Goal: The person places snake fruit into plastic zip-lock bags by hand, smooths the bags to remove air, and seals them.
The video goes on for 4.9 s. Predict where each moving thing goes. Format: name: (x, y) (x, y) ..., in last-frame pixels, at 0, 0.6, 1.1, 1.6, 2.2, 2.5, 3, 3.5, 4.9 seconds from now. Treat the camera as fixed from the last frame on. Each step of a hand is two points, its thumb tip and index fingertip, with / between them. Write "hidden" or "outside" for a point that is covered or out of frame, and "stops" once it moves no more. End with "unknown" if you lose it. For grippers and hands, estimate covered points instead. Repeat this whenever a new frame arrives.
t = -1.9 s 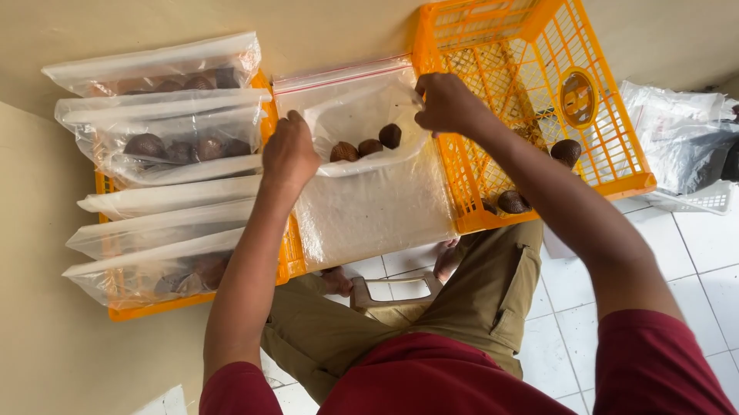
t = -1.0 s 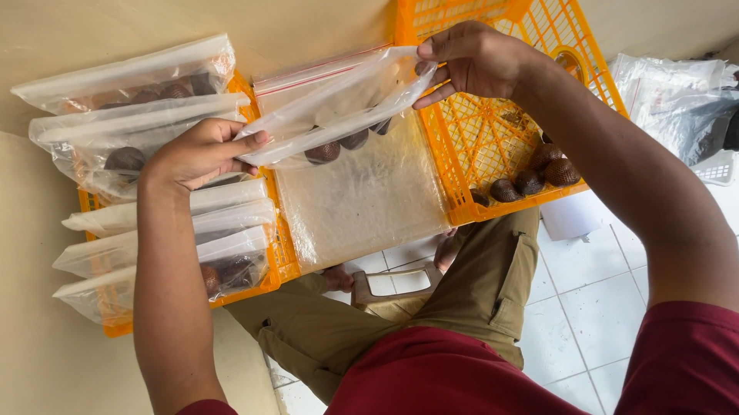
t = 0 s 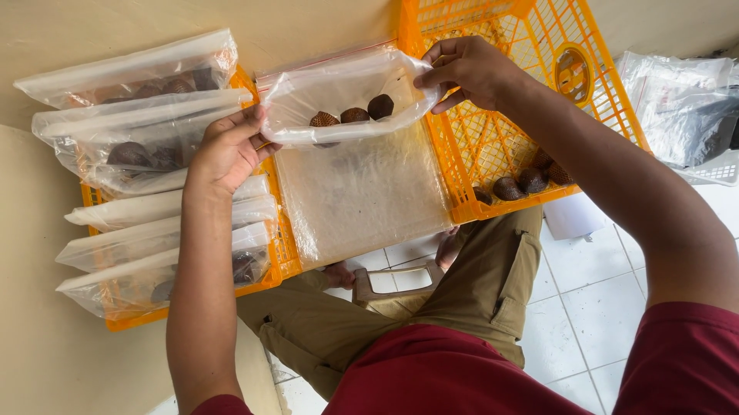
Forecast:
clear zip-lock bag with three snake fruits: (346, 106) (349, 126) (351, 141) (350, 141) (352, 145) (351, 142) (348, 136) (338, 136) (354, 100)
brown snake fruit: (557, 152) (557, 152) (557, 152) (560, 152) (490, 103) stops
brown snake fruit: hidden (544, 161) (544, 161) (550, 162) (536, 134) (527, 143) (517, 143) stops
left hand: (262, 116)/(263, 111) (257, 129)/(259, 118) (271, 135)/(283, 135) (266, 135)/(280, 133) (275, 143)/(282, 135) (290, 136)/(286, 140) (284, 130)/(288, 126) (273, 119)/(276, 117) (257, 102)/(254, 95)
right hand: (418, 86)/(431, 72) (436, 81)/(438, 73) (456, 102)/(462, 98) (566, 187)/(553, 166) (541, 147)/(528, 119) (532, 159)/(527, 132) (411, 104)/(426, 78) (396, 121)/(392, 106) (459, 56)/(436, 48)

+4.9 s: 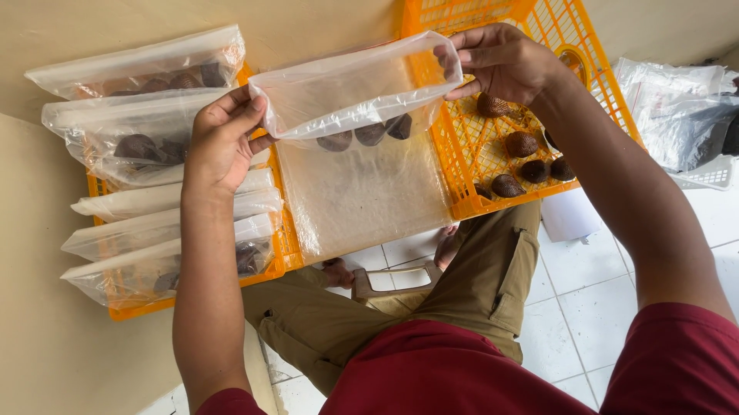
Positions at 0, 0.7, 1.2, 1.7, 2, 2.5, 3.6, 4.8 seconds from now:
clear zip-lock bag with three snake fruits: (358, 101) (361, 119) (366, 126) (363, 121) (358, 106) (350, 101) (346, 108) (349, 117)
left hand: (264, 102)/(261, 95) (261, 122)/(268, 110) (280, 142)/(285, 135) (288, 113)/(284, 127) (228, 80)/(258, 86) (266, 86)/(258, 84) (227, 86)/(234, 104) (260, 114)/(260, 115)
right hand: (461, 61)/(438, 52) (454, 80)/(448, 76) (446, 82)/(450, 87) (454, 73)/(448, 90) (470, 25)/(438, 67) (431, 56)/(441, 49) (447, 48)/(438, 57) (459, 48)/(442, 47)

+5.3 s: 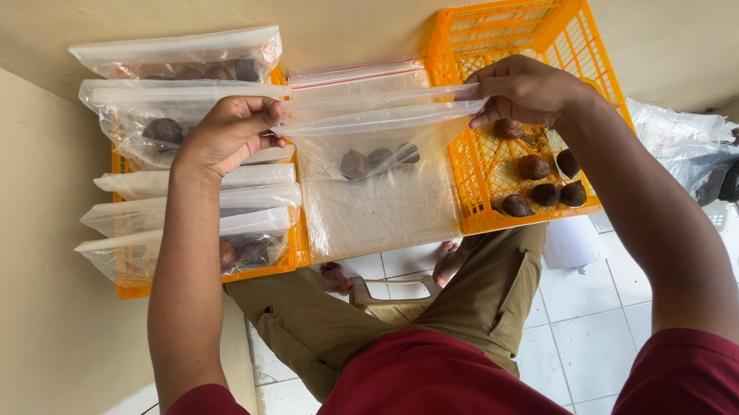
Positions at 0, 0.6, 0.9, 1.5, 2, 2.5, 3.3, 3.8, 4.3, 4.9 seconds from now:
clear zip-lock bag with three snake fruits: (379, 131) (387, 131) (384, 125) (384, 135) (386, 132) (387, 125) (385, 121) (387, 118) (382, 116) (382, 110)
left hand: (279, 110)/(285, 116) (284, 127)/(294, 116) (308, 123)/(298, 105) (270, 122)/(298, 119) (289, 131)/(293, 119) (276, 115)/(283, 99) (292, 97)/(289, 108) (273, 99)/(280, 87) (252, 88)/(263, 74) (272, 88)/(251, 90)
right hand: (463, 97)/(453, 104) (508, 95)/(476, 97) (467, 99)/(477, 88) (505, 95)/(492, 90) (491, 106)/(481, 98) (511, 92)/(488, 72) (491, 83)/(485, 86) (518, 77)/(492, 60) (513, 60)/(528, 55) (520, 60)/(511, 49)

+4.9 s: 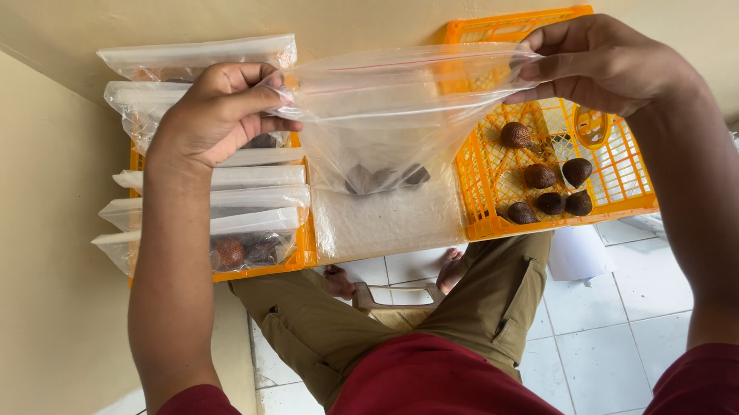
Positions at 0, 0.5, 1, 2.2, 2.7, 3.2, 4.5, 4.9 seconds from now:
clear zip-lock bag with three snake fruits: (395, 121) (399, 122) (397, 121) (397, 133) (390, 103) (388, 74) (386, 179) (384, 174)
left hand: (290, 99)/(271, 100) (278, 95)/(289, 72) (270, 95)/(280, 68) (279, 145)/(263, 132) (270, 38)/(243, 35) (271, 58)/(247, 38) (379, 170)/(360, 152) (383, 174)/(370, 149)
right hand: (529, 76)/(521, 66) (549, 68)/(530, 59) (536, 65)/(545, 50) (569, 75)/(535, 77) unknown

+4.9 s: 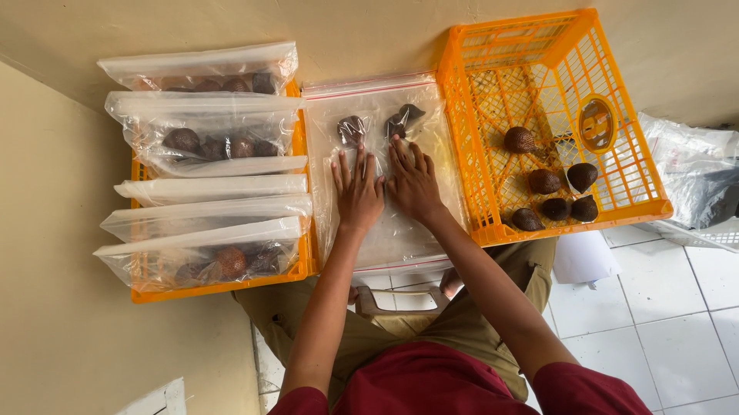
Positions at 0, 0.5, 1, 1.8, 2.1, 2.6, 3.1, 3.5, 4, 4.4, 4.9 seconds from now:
clear zip-lock bag with three snake fruits: (383, 179) (383, 180) (385, 179) (385, 180) (382, 179) (383, 178) (384, 180) (383, 181) (389, 181) (382, 167) (386, 88)
left hand: (383, 179)/(369, 154) (377, 163)/(364, 152) (370, 164)/(360, 142) (367, 158)/(358, 133) (363, 158)/(349, 137) (383, 182)/(381, 159) (383, 219)/(385, 191) (388, 231)/(391, 206) (393, 219)/(393, 200) (394, 183)/(378, 152) (323, 38)/(318, 38)
right hand: (390, 181)/(391, 147) (396, 168)/(405, 138) (396, 167)/(402, 134) (387, 167)/(387, 138) (383, 172)/(385, 145) (388, 183)/(387, 158) (394, 217)/(387, 190) (400, 228)/(396, 203) (412, 262)/(408, 263) (431, 145)/(422, 145) (448, 13)/outside

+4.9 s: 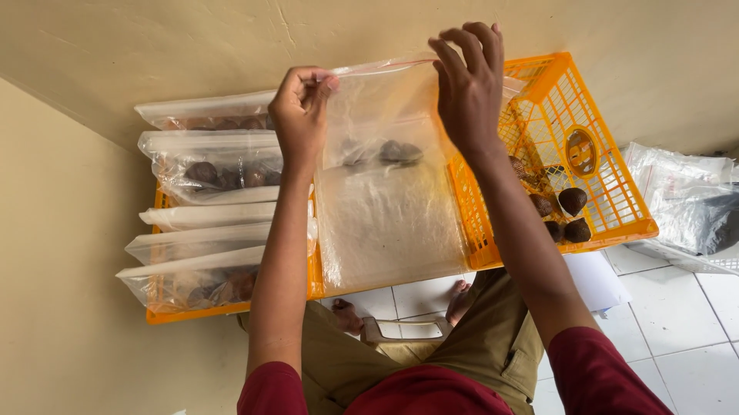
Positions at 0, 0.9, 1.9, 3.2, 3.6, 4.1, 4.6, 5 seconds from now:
clear zip-lock bag with three snake fruits: (387, 118) (404, 136) (406, 139) (404, 144) stops
left hand: (332, 77)/(328, 77) (382, 123)/(379, 119) (372, 127)/(374, 128) (373, 130)/(375, 128) (375, 129)/(376, 126) (377, 126)/(377, 125) (378, 125)/(378, 126) (374, 123)/(375, 117)
right hand: (438, 54)/(433, 40) (385, 117)/(386, 118) (389, 127)/(389, 124) (383, 126)/(385, 123) (384, 126)/(387, 124) (387, 126)/(388, 126) (389, 122)/(389, 125) (393, 119)/(395, 121)

